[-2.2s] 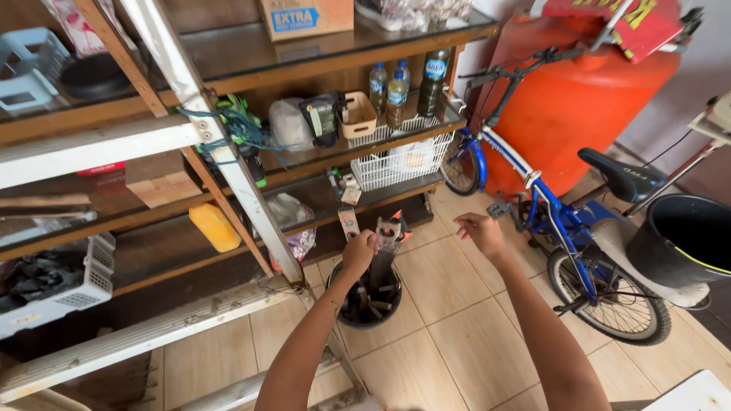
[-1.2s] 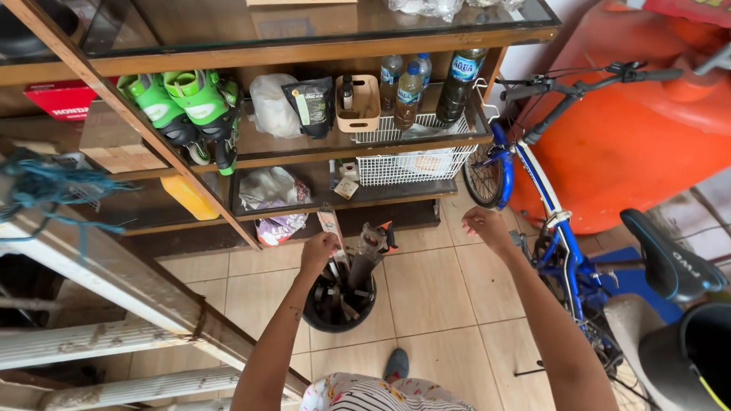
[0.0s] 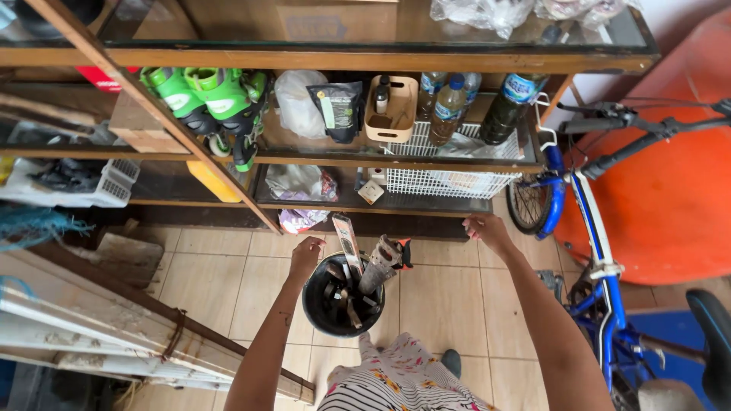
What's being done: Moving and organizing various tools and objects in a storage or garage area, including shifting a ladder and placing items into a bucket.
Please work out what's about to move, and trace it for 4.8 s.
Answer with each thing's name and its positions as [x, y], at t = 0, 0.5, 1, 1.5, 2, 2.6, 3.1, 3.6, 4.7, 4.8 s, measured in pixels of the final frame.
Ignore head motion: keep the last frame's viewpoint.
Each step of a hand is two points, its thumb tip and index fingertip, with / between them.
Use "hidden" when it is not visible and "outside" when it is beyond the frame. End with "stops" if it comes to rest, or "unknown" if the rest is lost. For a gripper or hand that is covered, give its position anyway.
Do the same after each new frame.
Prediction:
white wire basket with a bag inside: [451, 166] [451, 166] [451, 166] [451, 166] [451, 166] [447, 170] [455, 171] [469, 187] [468, 201] [470, 202]
left hand: [318, 242]/[325, 241] [345, 252]/[350, 258] [355, 271]/[362, 263] [373, 264]/[375, 264] [381, 261]/[382, 263] [387, 263]/[390, 264] [392, 262]/[394, 263] [404, 268]/[406, 267] [399, 275]/[400, 273] [400, 272]/[401, 271]
right hand: [469, 220]/[464, 223] [482, 209]/[478, 209] [498, 208]/[494, 209] [497, 209]/[491, 206] [527, 184]/[522, 183] [534, 148]/[534, 154] [541, 169]/[538, 176] [535, 205]/[535, 208] [521, 211]/[515, 215] [523, 216]/[517, 220]

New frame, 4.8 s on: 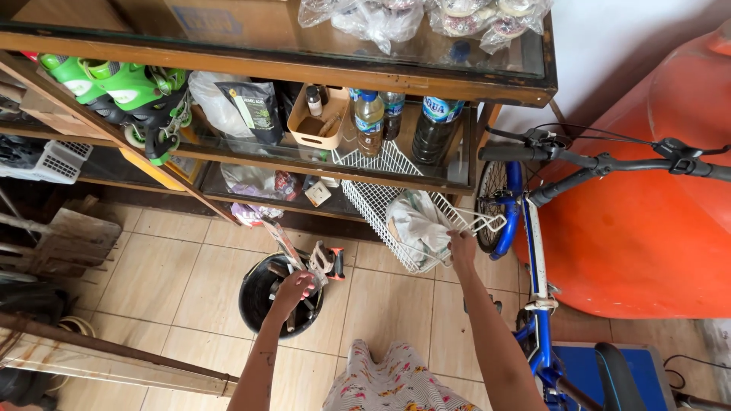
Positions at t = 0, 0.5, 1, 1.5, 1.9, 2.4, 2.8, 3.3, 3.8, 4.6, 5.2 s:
white wire basket with a bag inside: [402, 209] [413, 238] [421, 258] [424, 265] [426, 274] [423, 300] [437, 320] [453, 353] outside outside outside
left hand: [311, 276]/[315, 274] [340, 264]/[342, 264] [369, 224]/[366, 215] [386, 210]/[381, 188] [383, 212]/[380, 196] [393, 219]/[384, 220] [413, 225]/[396, 234] [442, 242]/[425, 244] [470, 292]/[457, 296] outside outside
right hand: [453, 229]/[447, 233] [468, 271]/[460, 275] [480, 302]/[473, 308] [477, 322]/[471, 327] [478, 335]/[471, 340] [495, 367]/[489, 372] outside outside outside outside outside

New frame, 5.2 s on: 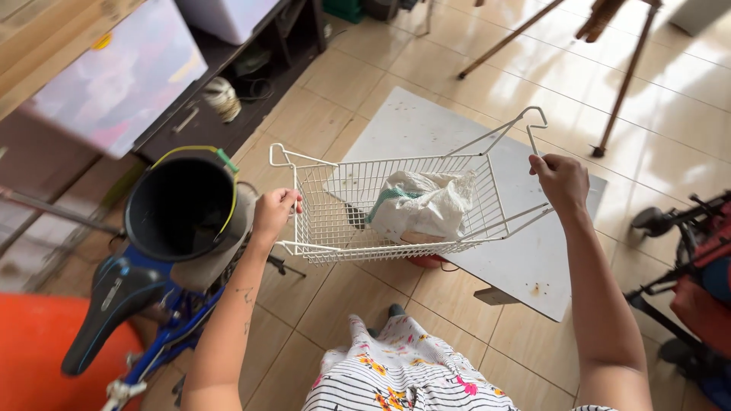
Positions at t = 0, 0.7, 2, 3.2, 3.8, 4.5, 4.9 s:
white wire basket with a bag inside: [397, 205] [458, 174] [509, 144] [593, 194] [593, 194] [593, 194] hidden
left hand: [295, 191]/[301, 201] [375, 131]/[375, 144] [446, 93]/[439, 100] [645, 237]/[628, 237] outside outside outside
right hand: [532, 158]/[533, 172] [599, 153]/[594, 168] [655, 138]/[651, 151] outside outside outside outside

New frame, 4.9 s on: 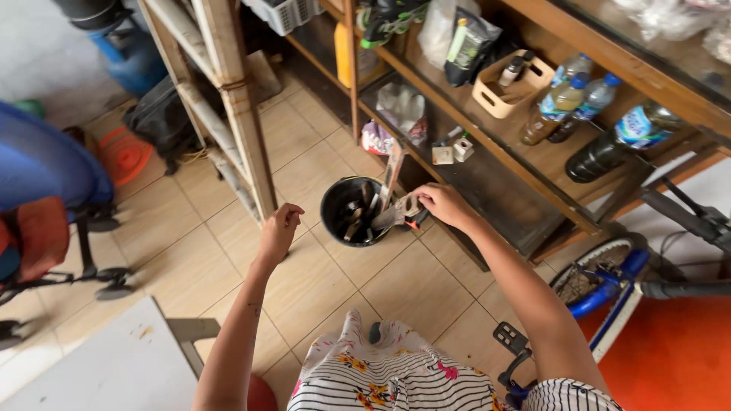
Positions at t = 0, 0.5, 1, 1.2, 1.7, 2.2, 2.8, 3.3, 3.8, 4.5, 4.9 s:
cream square light switch: [442, 155] [442, 155] [442, 155] [442, 155] [442, 155] [440, 155] [439, 153] [439, 155] [434, 148] [437, 103] [435, 96]
left hand: [296, 214]/[300, 211] [327, 176]/[329, 176] [332, 148]/[338, 150] [331, 149]/[340, 147] [347, 147]/[355, 145] [368, 149]/[376, 147] [380, 146]/[386, 144] [382, 146]/[388, 143] [382, 147]/[388, 144] [392, 135]/[396, 136] [407, 132]/[407, 110]
right hand: [419, 197]/[415, 192] [472, 171]/[468, 166] [456, 155]/[455, 149] [452, 160]/[452, 152] [440, 166]/[442, 158] [434, 165]/[442, 155] [429, 162]/[448, 147] [432, 163]/[449, 149] [430, 158]/[443, 137] [429, 123]/[448, 81] [431, 123]/[442, 72]

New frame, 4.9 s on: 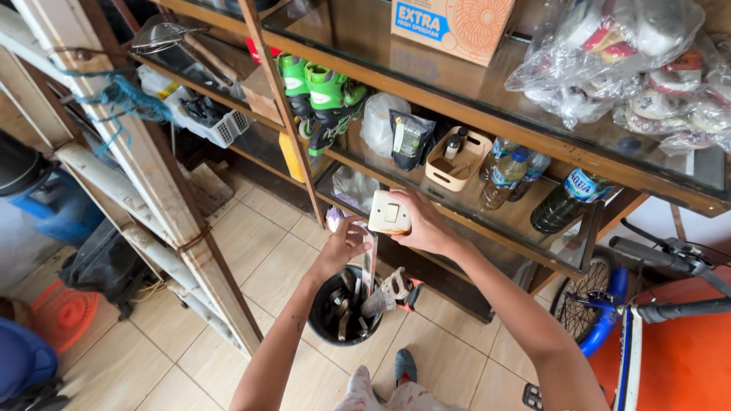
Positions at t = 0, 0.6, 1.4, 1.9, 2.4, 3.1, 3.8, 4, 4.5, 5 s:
cream square light switch: [389, 212] [370, 240] [325, 259] [286, 300] [217, 399] outside outside outside outside outside
left hand: [370, 245]/[363, 221] [379, 230]/[376, 212] [345, 248]/[340, 233] [306, 275]/[301, 266] [250, 347]/[244, 332] outside outside outside outside outside
right hand: [393, 238]/[390, 192] [384, 254]/[372, 219] [350, 270]/[327, 235] [320, 267]/[307, 240] [249, 318]/[244, 313] outside outside outside outside outside

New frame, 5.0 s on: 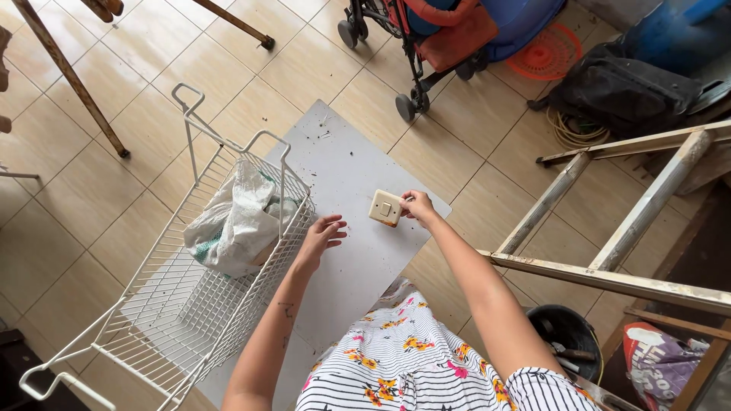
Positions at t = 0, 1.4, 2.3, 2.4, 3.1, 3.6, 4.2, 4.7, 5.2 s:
left hand: [338, 222]/[341, 216] [351, 217]/[353, 211] [362, 171]/[371, 178] [366, 167]/[376, 165] [460, 184]/[471, 175] [585, 237]/[598, 237] [725, 358]/outside outside outside
right hand: [398, 200]/[399, 199] [419, 196]/[421, 191] [462, 188]/[460, 183] [473, 185]/[471, 180] [585, 242]/[579, 230] [696, 339]/[689, 323] outside outside outside

